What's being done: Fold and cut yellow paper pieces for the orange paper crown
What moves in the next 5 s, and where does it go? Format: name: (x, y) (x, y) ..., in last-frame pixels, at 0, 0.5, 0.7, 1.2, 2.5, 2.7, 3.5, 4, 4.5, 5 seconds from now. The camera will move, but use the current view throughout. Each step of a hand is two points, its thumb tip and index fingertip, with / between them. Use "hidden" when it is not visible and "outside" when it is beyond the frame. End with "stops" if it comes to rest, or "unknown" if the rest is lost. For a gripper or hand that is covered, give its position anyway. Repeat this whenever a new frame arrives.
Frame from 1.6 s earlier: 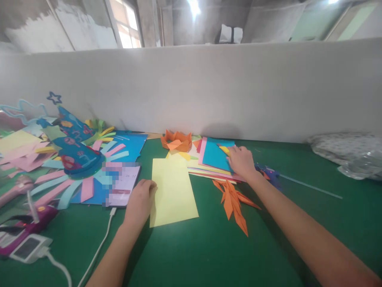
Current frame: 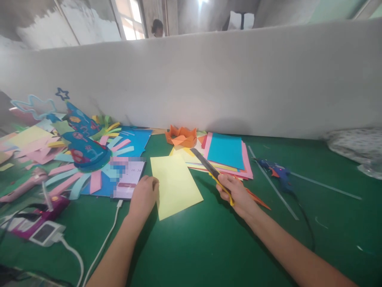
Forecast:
yellow utility knife: (215, 176) (211, 181) (212, 185) (211, 198) (210, 210) (208, 207) (208, 207) (210, 204) (207, 197) (203, 192)
pale yellow paper sheet: (175, 185) (172, 184) (170, 184) (166, 184) (166, 182) stops
left hand: (155, 183)/(158, 186) (152, 183)/(157, 180) (150, 183)/(155, 181) (150, 182)/(153, 178) (177, 182)/(181, 177) (181, 180)/(181, 179) stops
right hand: (218, 175)/(224, 186) (212, 188)/(209, 186) (214, 191)/(213, 190) (221, 207)/(211, 193) (220, 216)/(209, 203) (214, 216)/(205, 202) (214, 214)/(206, 201) (220, 212)/(208, 201) (214, 202)/(204, 192) (210, 197)/(201, 188)

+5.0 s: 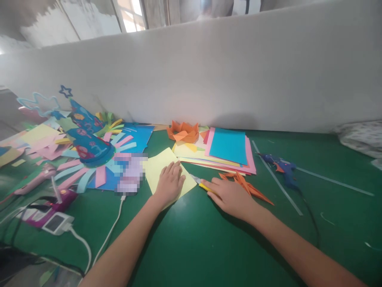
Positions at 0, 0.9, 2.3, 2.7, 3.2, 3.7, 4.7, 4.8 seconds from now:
yellow utility knife: (205, 187) (208, 197) (198, 182) (200, 187) (197, 184) (190, 175) (231, 156) (228, 153)
pale yellow paper sheet: (168, 175) (172, 191) (173, 193) (175, 202) stops
left hand: (183, 176)/(182, 173) (182, 174)/(184, 171) (185, 177)/(179, 166) (184, 175)/(179, 165) (183, 179)/(178, 166) (183, 178)/(176, 164) (184, 178)/(181, 168) (184, 177)/(181, 168)
right hand: (211, 192)/(202, 183) (216, 202)/(205, 192) (204, 187)/(196, 178) (207, 192)/(199, 183) (202, 188)/(195, 179) (194, 179)/(190, 171) (232, 156)/(234, 154) (222, 157)/(223, 153)

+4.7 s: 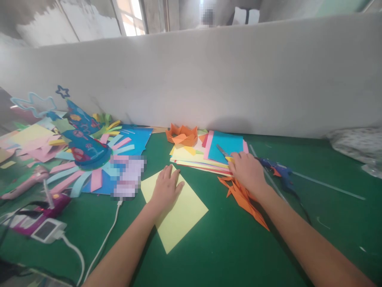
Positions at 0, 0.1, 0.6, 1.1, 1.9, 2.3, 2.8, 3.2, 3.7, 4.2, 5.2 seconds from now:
yellow utility knife: (230, 159) (227, 157) (236, 165) stops
pale yellow paper sheet: hidden hidden (188, 158) (188, 159) (189, 157) (190, 155) (184, 143) (166, 212) (183, 180) (187, 185) (200, 179)
left hand: (182, 181)/(179, 172) (183, 181)/(180, 172) (178, 177)/(181, 170) (178, 168)/(172, 157) (185, 171)/(181, 161) (182, 172)/(177, 160) (166, 159)/(174, 160) unknown
right hand: (231, 160)/(233, 157) (221, 161)/(222, 157) (204, 163)/(200, 164) (200, 161)/(201, 164) (196, 161)/(195, 158) (199, 159)/(195, 158) (195, 151)/(189, 148) (196, 217)/(186, 224) (215, 175)/(211, 178) (215, 171)/(214, 168) (204, 179)/(201, 167)

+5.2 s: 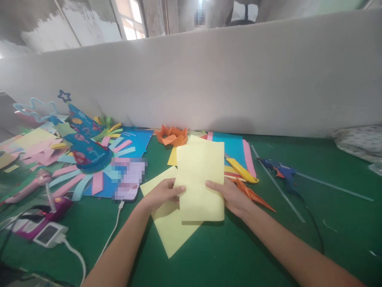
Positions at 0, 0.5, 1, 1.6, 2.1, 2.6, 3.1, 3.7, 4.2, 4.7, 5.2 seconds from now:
pale yellow paper sheet: (201, 181) (197, 188) (196, 188) (196, 188) (188, 195) stops
left hand: (186, 188)/(187, 190) (182, 177)/(180, 171) (180, 174)/(175, 181) (180, 174)/(179, 176) (172, 180)/(172, 177) (173, 180)/(174, 180) (169, 180)/(174, 181) (169, 181)/(172, 182) (168, 181)/(171, 184) (173, 183)/(181, 184) (193, 202)/(183, 187)
right hand: (205, 182)/(202, 169) (202, 184)/(199, 182) (203, 183)/(202, 179) (202, 183)/(203, 177) (197, 195)/(195, 173) (192, 209)/(183, 198) (192, 210)/(183, 197) (193, 211)/(183, 198) (193, 211)/(182, 197) (193, 214)/(183, 197) (201, 186)/(200, 189)

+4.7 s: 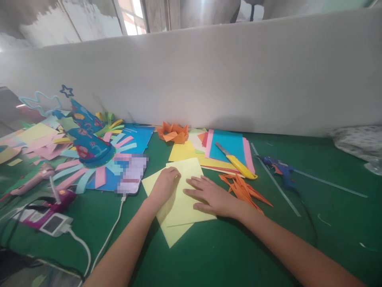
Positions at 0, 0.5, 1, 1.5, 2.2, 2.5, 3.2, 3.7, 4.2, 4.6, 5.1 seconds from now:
left hand: (174, 178)/(182, 179) (193, 196)/(184, 182) (194, 194)/(184, 180) (194, 195)/(184, 180) (194, 196)/(184, 180) (194, 196)/(184, 180) (194, 195)/(184, 179) (193, 196)/(184, 179) (193, 196)/(185, 180) (194, 195)/(186, 179) (200, 199)/(205, 197)
right hand: (193, 207)/(184, 191) (202, 181)/(200, 184) (202, 183)/(201, 178) (200, 187)/(203, 175) (201, 186)/(204, 179) (204, 193)/(207, 193) (216, 222)/(219, 225) (216, 218)/(219, 229) (205, 186)/(203, 188) (198, 172)/(198, 171) (196, 157)/(192, 158)

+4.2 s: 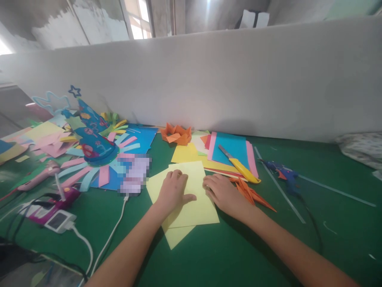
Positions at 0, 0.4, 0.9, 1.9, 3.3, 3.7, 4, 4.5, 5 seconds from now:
yellow utility knife: (241, 167) (241, 167) (241, 167) (239, 164) (225, 214) (227, 211) (227, 210) (219, 196) (213, 189)
pale yellow paper sheet: (190, 193) (191, 193) (188, 192) (177, 181) stops
left hand: (196, 198)/(187, 181) (196, 198)/(188, 180) (203, 202)/(208, 199) (195, 200)/(193, 195) (193, 188)/(200, 181) (193, 189)/(197, 181) (193, 188)/(198, 180) (193, 189)/(197, 177) (193, 188)/(195, 176)
right hand: (207, 188)/(205, 191) (201, 174)/(201, 173) (199, 159)/(195, 159) (242, 170)/(242, 160) (230, 219)/(220, 203) (233, 217)/(223, 203) (232, 215)/(222, 200) (222, 200)/(214, 188) (216, 191)/(208, 181)

